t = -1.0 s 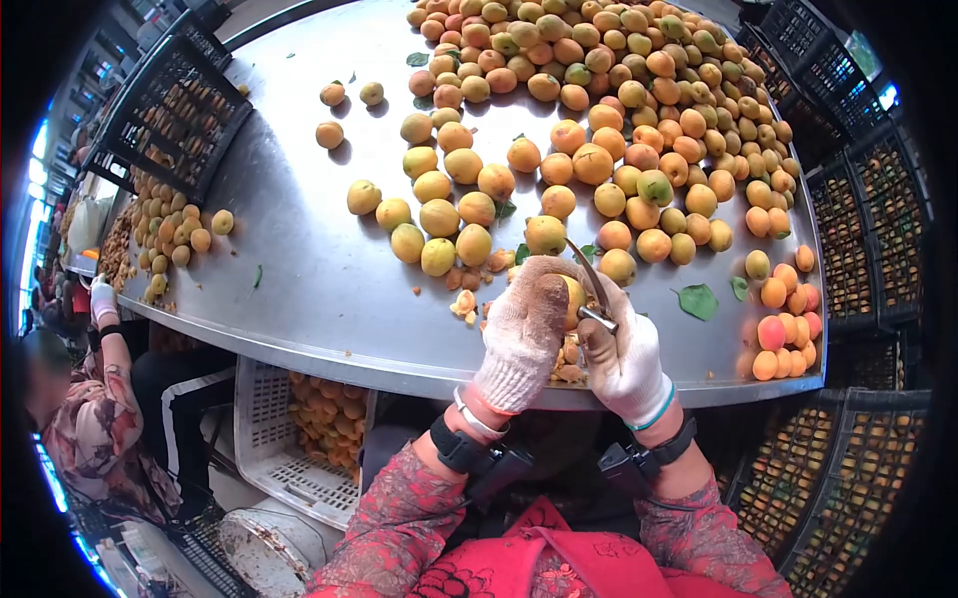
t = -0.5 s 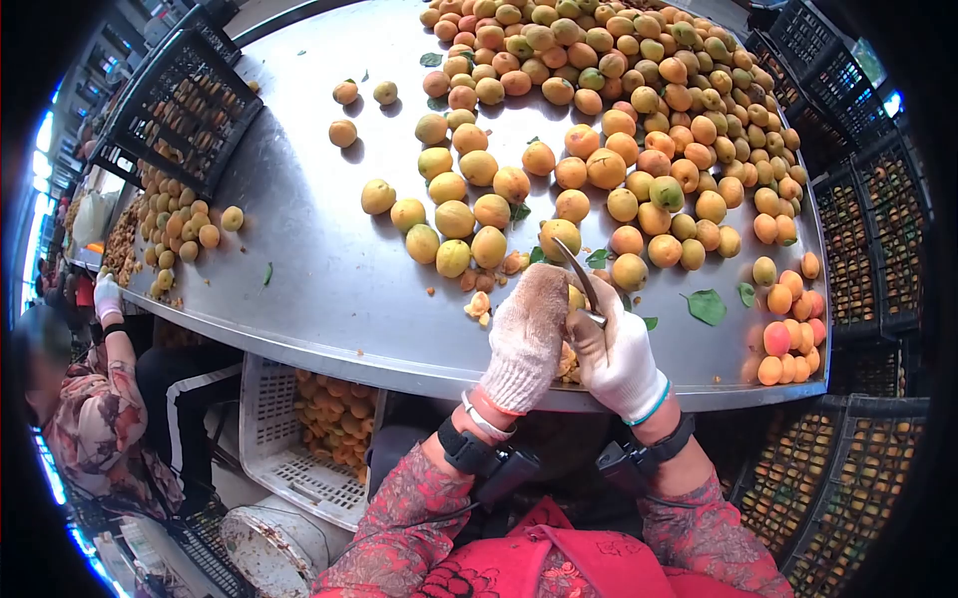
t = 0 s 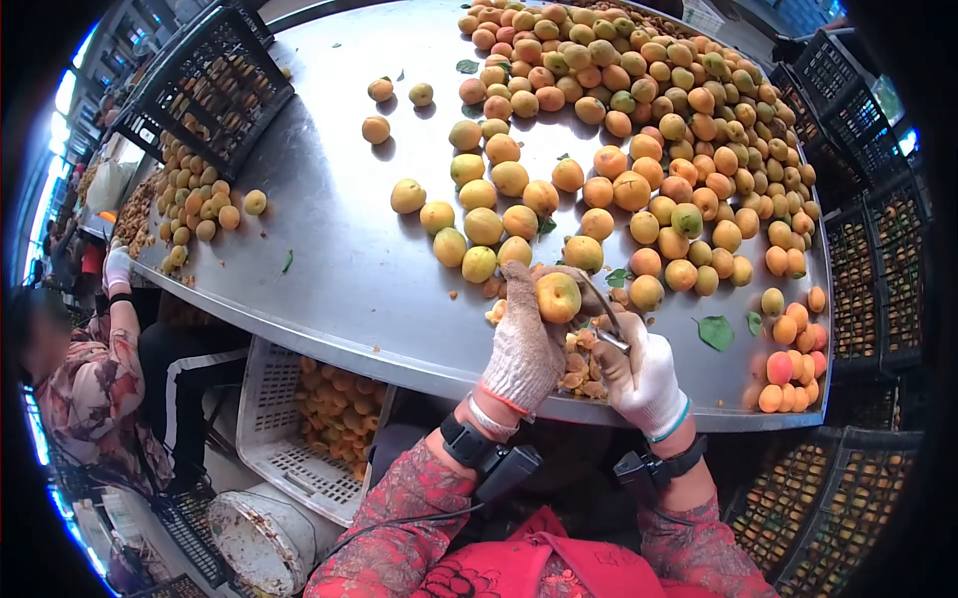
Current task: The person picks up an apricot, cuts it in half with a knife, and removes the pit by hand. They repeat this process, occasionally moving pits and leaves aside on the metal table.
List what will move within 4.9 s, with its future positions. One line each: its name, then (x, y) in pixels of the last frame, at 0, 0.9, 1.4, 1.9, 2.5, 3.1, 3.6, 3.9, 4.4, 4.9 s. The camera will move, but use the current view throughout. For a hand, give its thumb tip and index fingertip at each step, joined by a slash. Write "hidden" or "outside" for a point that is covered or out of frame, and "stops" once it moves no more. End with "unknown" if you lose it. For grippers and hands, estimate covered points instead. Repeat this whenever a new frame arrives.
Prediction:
yellow-orange apricot: (558, 298) (555, 287) (579, 285) (582, 289) (577, 284) (589, 287) (583, 282) (590, 287) (581, 293) (579, 293)
small curved knife: (603, 303) (581, 313) (601, 321) (598, 322) (590, 311) (600, 303) (597, 294) (602, 296) (593, 297) (590, 301)
left hand: (505, 261)/(566, 271) (498, 254)/(582, 263) (577, 282)/(588, 261) (564, 271)/(590, 259) (548, 264)/(602, 268) (575, 281)/(598, 273) (576, 280)/(583, 254) (584, 282)/(600, 267) (554, 275)/(594, 278) (551, 272)/(604, 274)
right hand: (589, 347)/(600, 325) (569, 346)/(587, 327) (579, 339)/(602, 337) (574, 336)/(597, 331) (571, 335)/(592, 330) (582, 327)/(594, 308) (584, 328)/(594, 315) (590, 331)/(598, 314) (574, 328)/(594, 326) (573, 329)/(592, 327)

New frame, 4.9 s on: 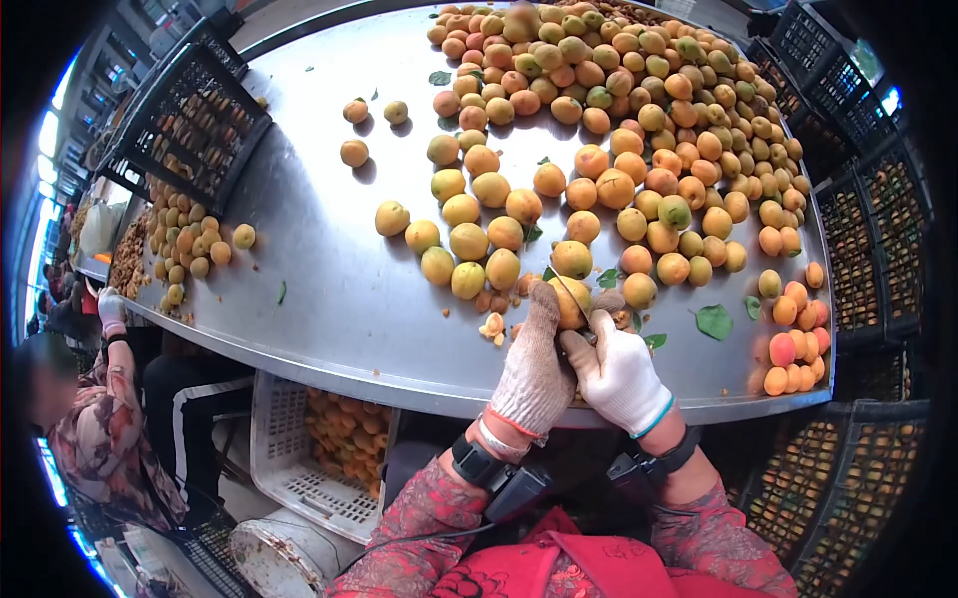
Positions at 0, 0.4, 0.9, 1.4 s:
yellow-orange apricot: (567, 302) (562, 306) (555, 316) (555, 320)
left hand: (537, 285)/(591, 279) (568, 309)/(573, 285) (546, 301)/(563, 291) (559, 317)/(567, 290)
right hand: (565, 339)/(584, 334) (568, 344)/(578, 330) (550, 361)/(559, 344) (548, 371)/(548, 351)

